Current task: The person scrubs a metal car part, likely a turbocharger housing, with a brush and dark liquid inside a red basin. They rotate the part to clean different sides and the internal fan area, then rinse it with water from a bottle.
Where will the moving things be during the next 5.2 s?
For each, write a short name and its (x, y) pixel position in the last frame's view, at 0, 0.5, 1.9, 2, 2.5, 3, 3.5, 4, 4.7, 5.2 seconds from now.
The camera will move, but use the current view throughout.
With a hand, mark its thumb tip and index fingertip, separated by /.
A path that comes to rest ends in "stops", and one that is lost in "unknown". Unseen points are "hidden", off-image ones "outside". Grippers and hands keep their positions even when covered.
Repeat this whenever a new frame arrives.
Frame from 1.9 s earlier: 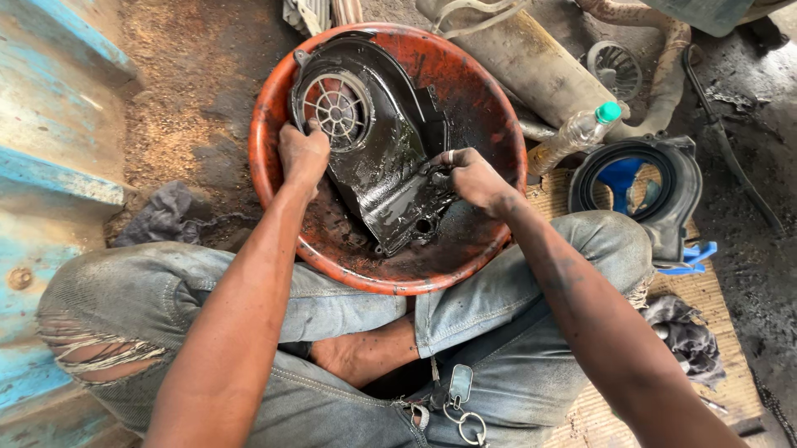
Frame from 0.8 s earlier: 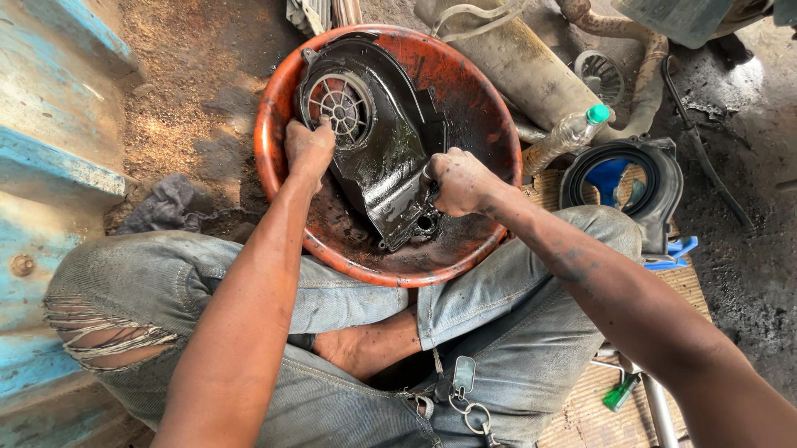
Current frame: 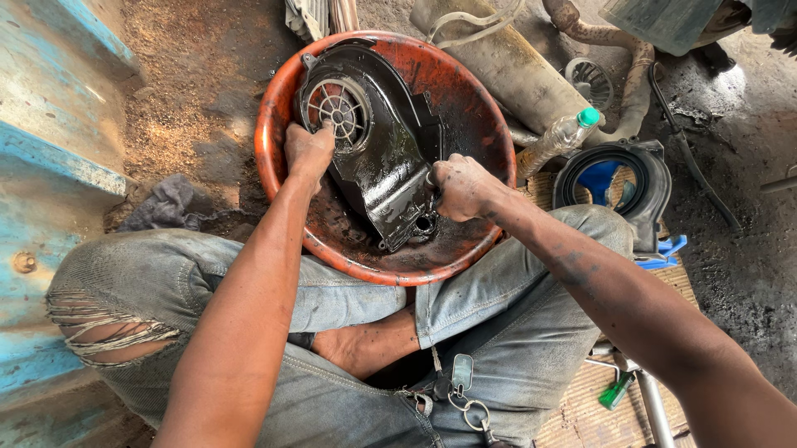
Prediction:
black metal engine cover with round grille: (375, 144) (376, 145) (376, 147) (376, 144) (336, 78) (362, 149) (380, 185) (385, 185) (394, 186) (396, 182)
small scrubbing brush: (431, 180) (430, 184) (429, 187) (428, 185) (427, 141) (429, 166) (362, 110) (363, 121) (349, 143) (353, 153)
left hand: (329, 123)/(302, 129) (331, 126)/(302, 130) (335, 128)/(306, 131) (340, 137)/(303, 133) (330, 88)/(238, 36) (313, 97)/(278, 108) (303, 103)/(319, 131) (313, 98)/(329, 118) (313, 103)/(324, 132) (314, 100)/(322, 132)
right hand: (448, 203)/(439, 196) (445, 206)/(443, 192) (446, 205)/(447, 196) (446, 200)/(441, 192) (431, 153)/(422, 146) (440, 183)/(432, 180) (354, 127)/(355, 111) (349, 127)/(365, 125) (348, 158)/(343, 149) (351, 159)/(348, 161)

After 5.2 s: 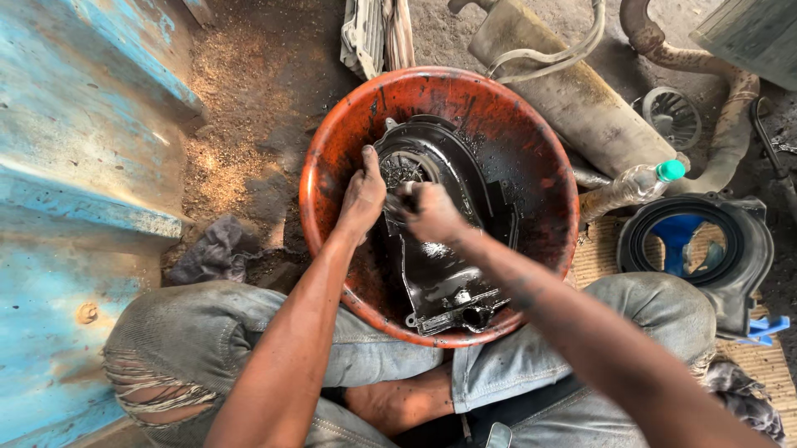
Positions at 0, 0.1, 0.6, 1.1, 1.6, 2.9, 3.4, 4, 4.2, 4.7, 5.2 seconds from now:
small scrubbing brush: (403, 195) (422, 194) (408, 187) (428, 181) (436, 169) (429, 142) (437, 162) (434, 141) (414, 152) (408, 150) (430, 158)
left hand: (367, 145)/(373, 169) (368, 145)/(371, 170) (368, 143)/(368, 171) (375, 146)/(371, 172) stops
right hand: (400, 203)/(397, 203) (424, 204)/(412, 198) (411, 208)/(402, 194) (441, 199)/(431, 187) (443, 185)/(442, 178) (431, 162)/(425, 149) (441, 181)/(445, 178) (425, 154)/(429, 146) (408, 161)/(406, 155) (403, 164)/(397, 152) (423, 155)/(437, 158)

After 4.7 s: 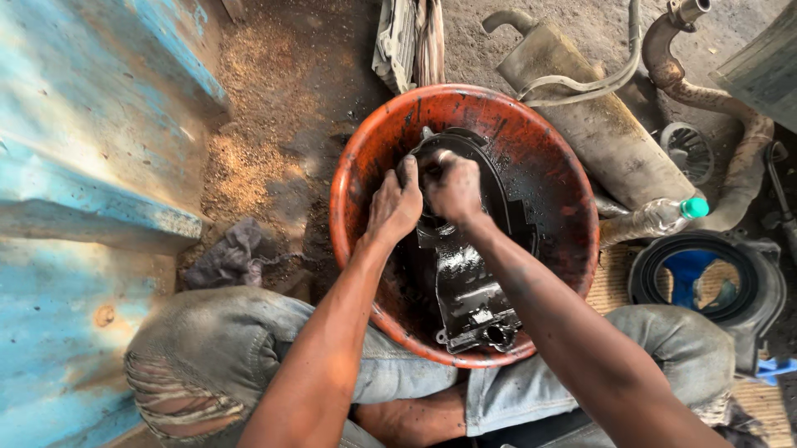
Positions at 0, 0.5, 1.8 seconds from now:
small scrubbing brush: (437, 162) (454, 170) (433, 195)
right hand: (430, 176)/(425, 162) (448, 166)/(461, 170) (428, 210)/(431, 203)

